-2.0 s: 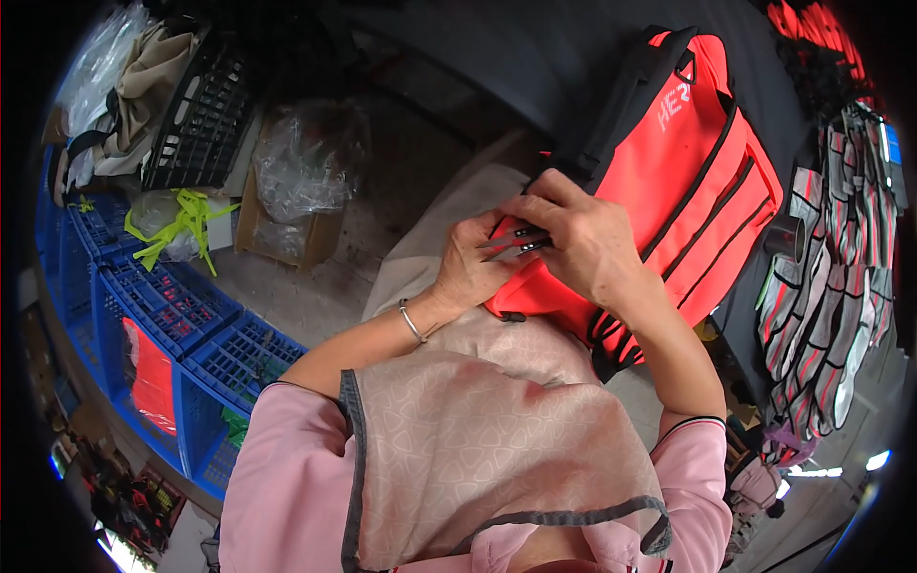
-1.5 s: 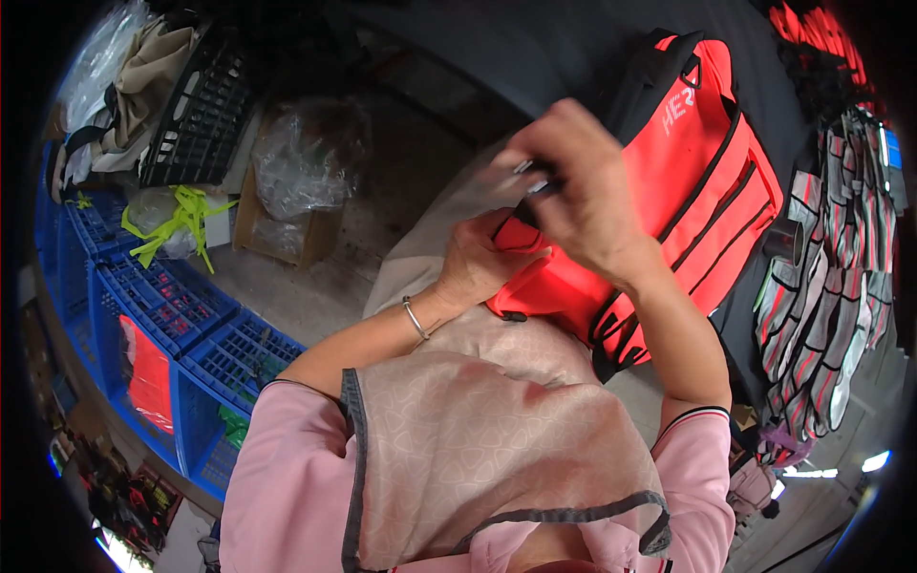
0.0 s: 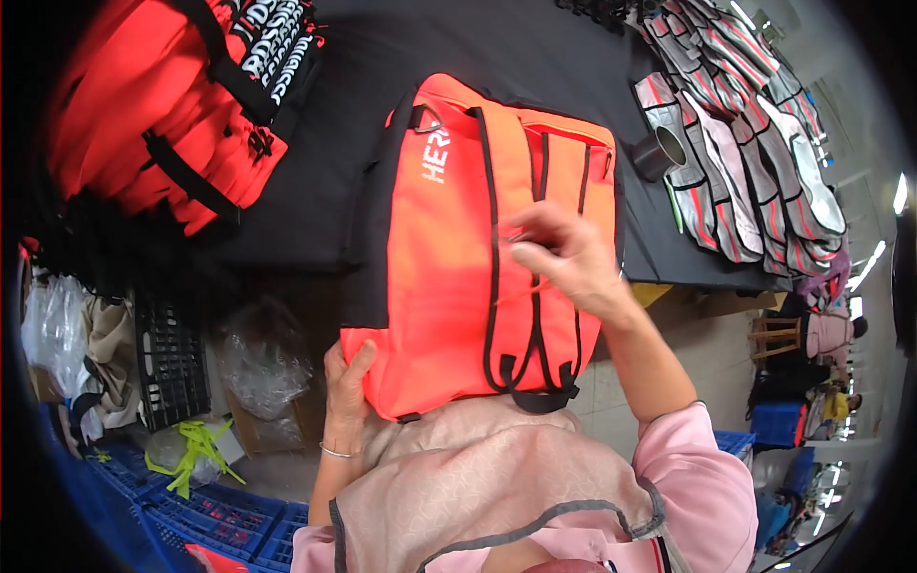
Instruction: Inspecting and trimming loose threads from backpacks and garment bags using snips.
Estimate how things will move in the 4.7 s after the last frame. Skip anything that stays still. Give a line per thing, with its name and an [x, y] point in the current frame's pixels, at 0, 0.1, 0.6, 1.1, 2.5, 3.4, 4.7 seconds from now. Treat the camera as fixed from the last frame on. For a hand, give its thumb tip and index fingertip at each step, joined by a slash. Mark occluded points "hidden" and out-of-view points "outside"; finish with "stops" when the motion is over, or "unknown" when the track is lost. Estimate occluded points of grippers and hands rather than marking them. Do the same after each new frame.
neon red backpack: [480, 258] [467, 255] [473, 251] [539, 185] [469, 220] [469, 230] [486, 236]
black thread snips with orange cord: [527, 239] [601, 219] [607, 214] [712, 208] [639, 179] [616, 164] [630, 171]
green and white toothbrush: [675, 208] [675, 208] [675, 208] [675, 208] [675, 208] [675, 208] [694, 166]
left hand: [371, 342]/[377, 330] [360, 339]/[355, 323] [366, 181]/[324, 156] [370, 110]/[356, 83] [306, 123]/[299, 116] [487, 230]/[496, 180] [480, 226]/[486, 175]
right hand: [512, 253]/[512, 236] [578, 226]/[582, 209] [596, 205]/[605, 207] [686, 188]/[682, 200] [619, 179]/[620, 180] [593, 162]/[588, 165] [698, 178]/[702, 178]

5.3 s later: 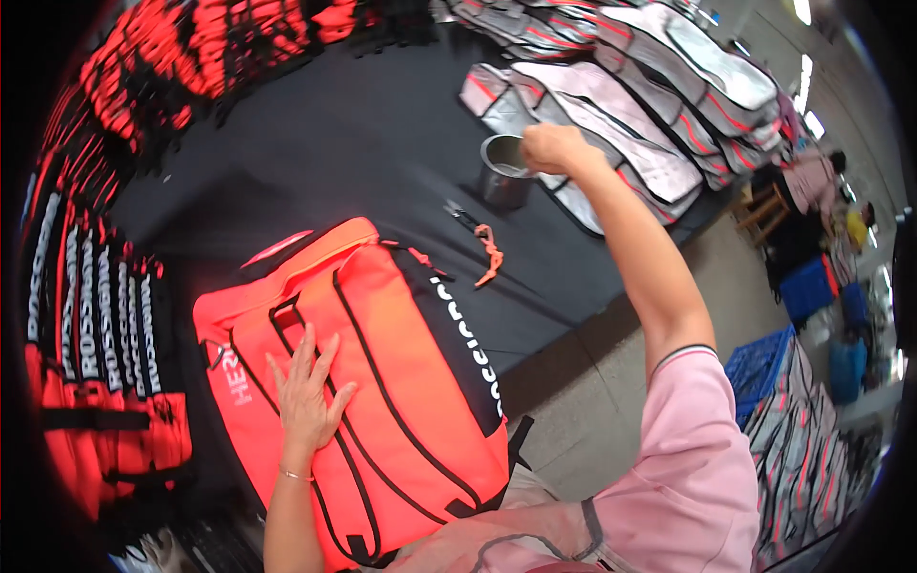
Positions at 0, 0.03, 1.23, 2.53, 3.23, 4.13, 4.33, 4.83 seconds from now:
neon red backpack: [361, 390] [363, 387] [318, 403] [317, 418] [321, 416] hidden hidden hidden
green and white toothbrush: [524, 152] [528, 150] [508, 166] [346, 277] [317, 279] [255, 304] stops
left hand: [353, 389]/[330, 340] [351, 387]/[330, 339] [228, 485]/[188, 445] [351, 347]/[330, 319] [348, 347]/[329, 319] unknown
right hand: [524, 161]/[524, 161] [524, 159]/[527, 156] [526, 180]/[524, 170] [380, 265]/[380, 262] [349, 274]/[342, 270] [283, 288]/[275, 286] [285, 293]/[275, 291] [283, 297]/[273, 297]

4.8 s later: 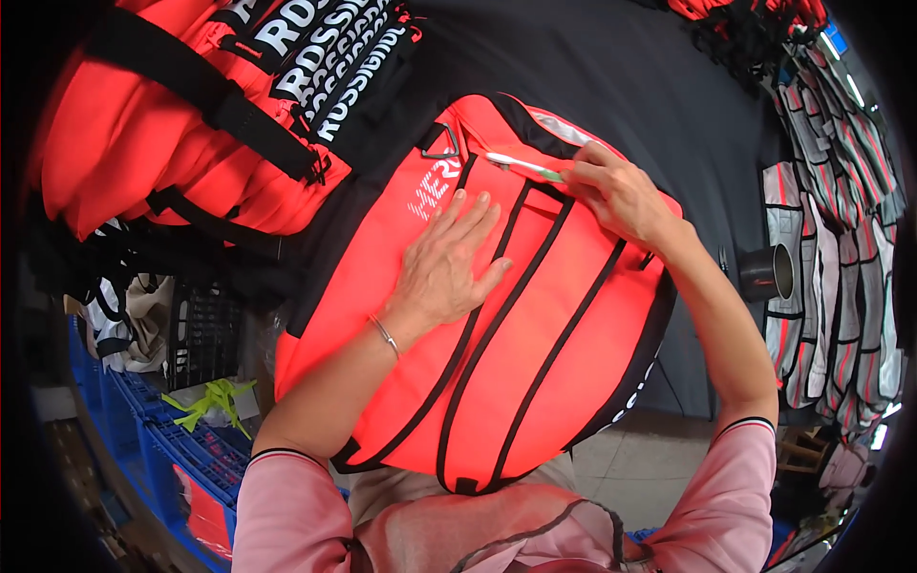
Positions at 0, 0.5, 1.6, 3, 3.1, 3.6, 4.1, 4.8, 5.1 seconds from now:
neon red backpack: hidden [490, 292] [494, 297] [488, 315] [488, 317] [478, 321] [480, 347] [483, 332] [485, 328]
green and white toothbrush: [537, 169] [589, 194] [529, 156] [686, 244] [676, 239] [731, 260] [482, 313] [502, 316] [502, 317]
right hand: [574, 189]/[567, 179] [627, 212]/[621, 205] [567, 177]/[561, 168] [709, 264]/[709, 258] [698, 264]/[698, 257] [728, 312]/[731, 293] [478, 355]/[496, 326] [486, 357]/[500, 335] [485, 359]/[497, 338]

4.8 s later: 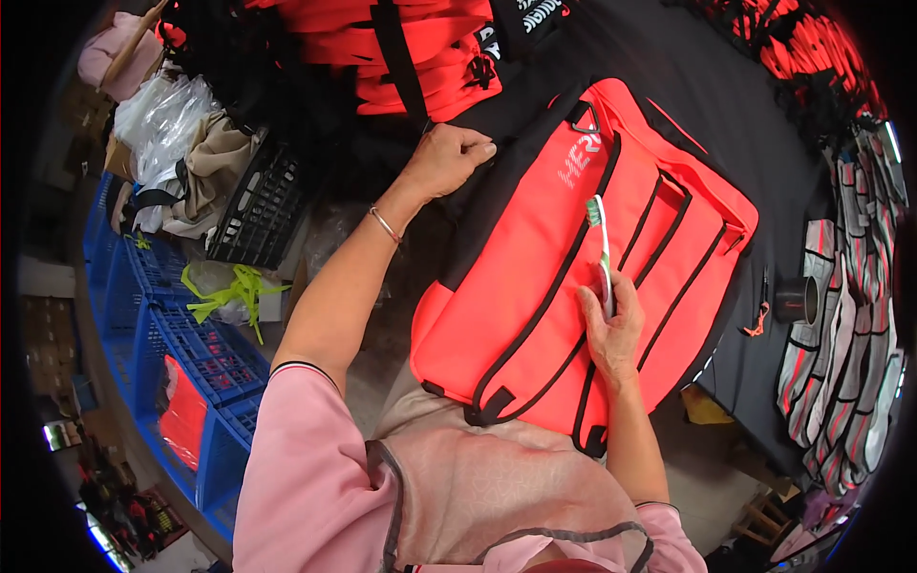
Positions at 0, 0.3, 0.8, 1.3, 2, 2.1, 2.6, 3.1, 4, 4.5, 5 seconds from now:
neon red backpack: [585, 265] [584, 263] [579, 264] [531, 247] [560, 247] [569, 249] [753, 158] [748, 169] [573, 216] hidden hidden
green and white toothbrush: [603, 255] [604, 256] [599, 258] [728, 286] [771, 358] stops
left hand: [492, 150]/[484, 144] [488, 147]/[490, 157] [486, 144]/[491, 154] [419, 196]/[413, 188] [452, 222]/[440, 200] [481, 242]/[460, 203] [619, 156]/[581, 43] outside [434, 242]/[453, 210] unknown
right hand: [580, 289]/[598, 271] [579, 291]/[595, 274] [578, 292]/[594, 273] [703, 310]/[709, 293] [711, 303]/[727, 298] [704, 299]/[717, 293] [864, 370]/[859, 355] unknown

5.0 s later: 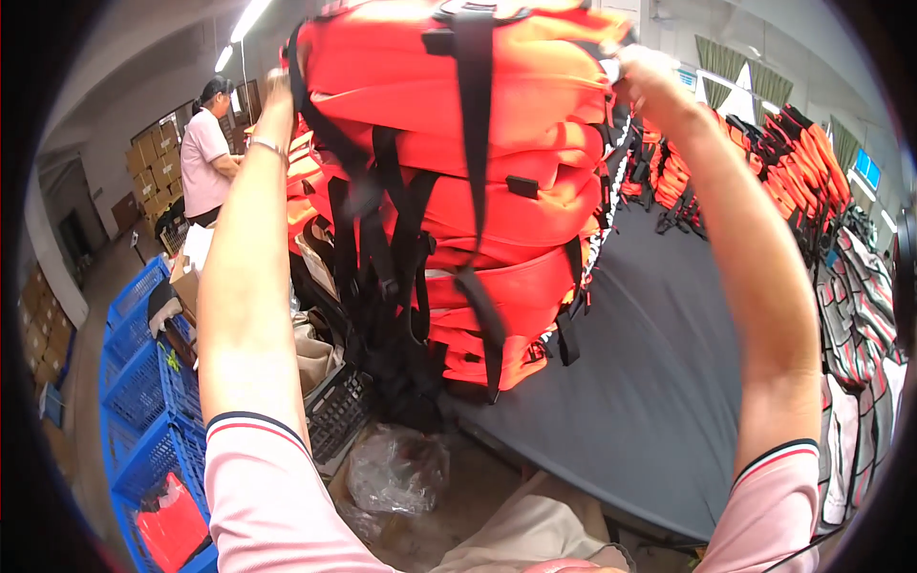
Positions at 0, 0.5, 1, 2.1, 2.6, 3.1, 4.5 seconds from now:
neon red backpack: [451, 57] [470, 95] [473, 120] [493, 135] stops
pink and gray inside-out bag: [841, 467] [841, 467] [841, 467] [838, 472] hidden hidden [701, 389]
left hand: [335, 45]/[324, 58] [293, 129]/[309, 144] [436, 236]/[458, 256] [270, 400]/[286, 409] [308, 429]/[320, 435] [500, 442]/[503, 446] [647, 438]/[663, 415]
right hand: [617, 51]/[616, 66] [605, 74]/[600, 72] [572, 109]/[580, 96] [828, 486]/[828, 493] unknown

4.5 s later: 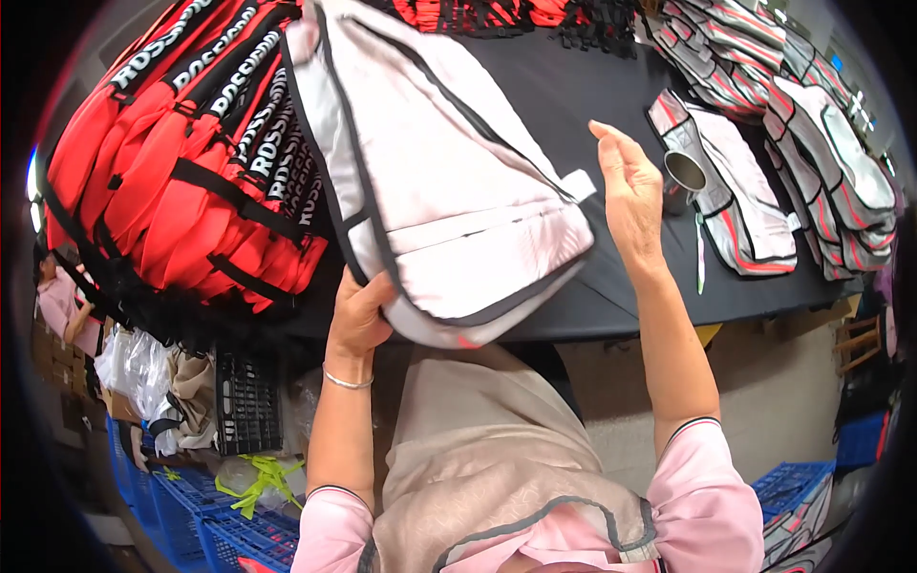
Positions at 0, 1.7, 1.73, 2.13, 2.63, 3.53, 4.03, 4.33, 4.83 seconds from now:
pink and gray inside-out bag: [437, 179] [434, 252] [431, 254] [422, 265] [410, 272] [433, 218] [441, 206] [432, 209] [473, 186]
left hand: [397, 271]/[406, 234] [359, 330]/[317, 303] [359, 331]/[316, 304] [360, 330]/[318, 304] [344, 317]/[302, 295] [500, 278]/[475, 260] [435, 343]/[407, 315] [437, 356]/[412, 338] [451, 337]/[446, 335]
right hand: [603, 145]/[592, 132] [634, 214]/[634, 201] [634, 212]/[636, 200] [488, 333]/[478, 320] [491, 344]/[486, 316] [451, 221]/[462, 223] [444, 349]/[434, 321] [445, 356]/[447, 339] [490, 219]/[501, 212]

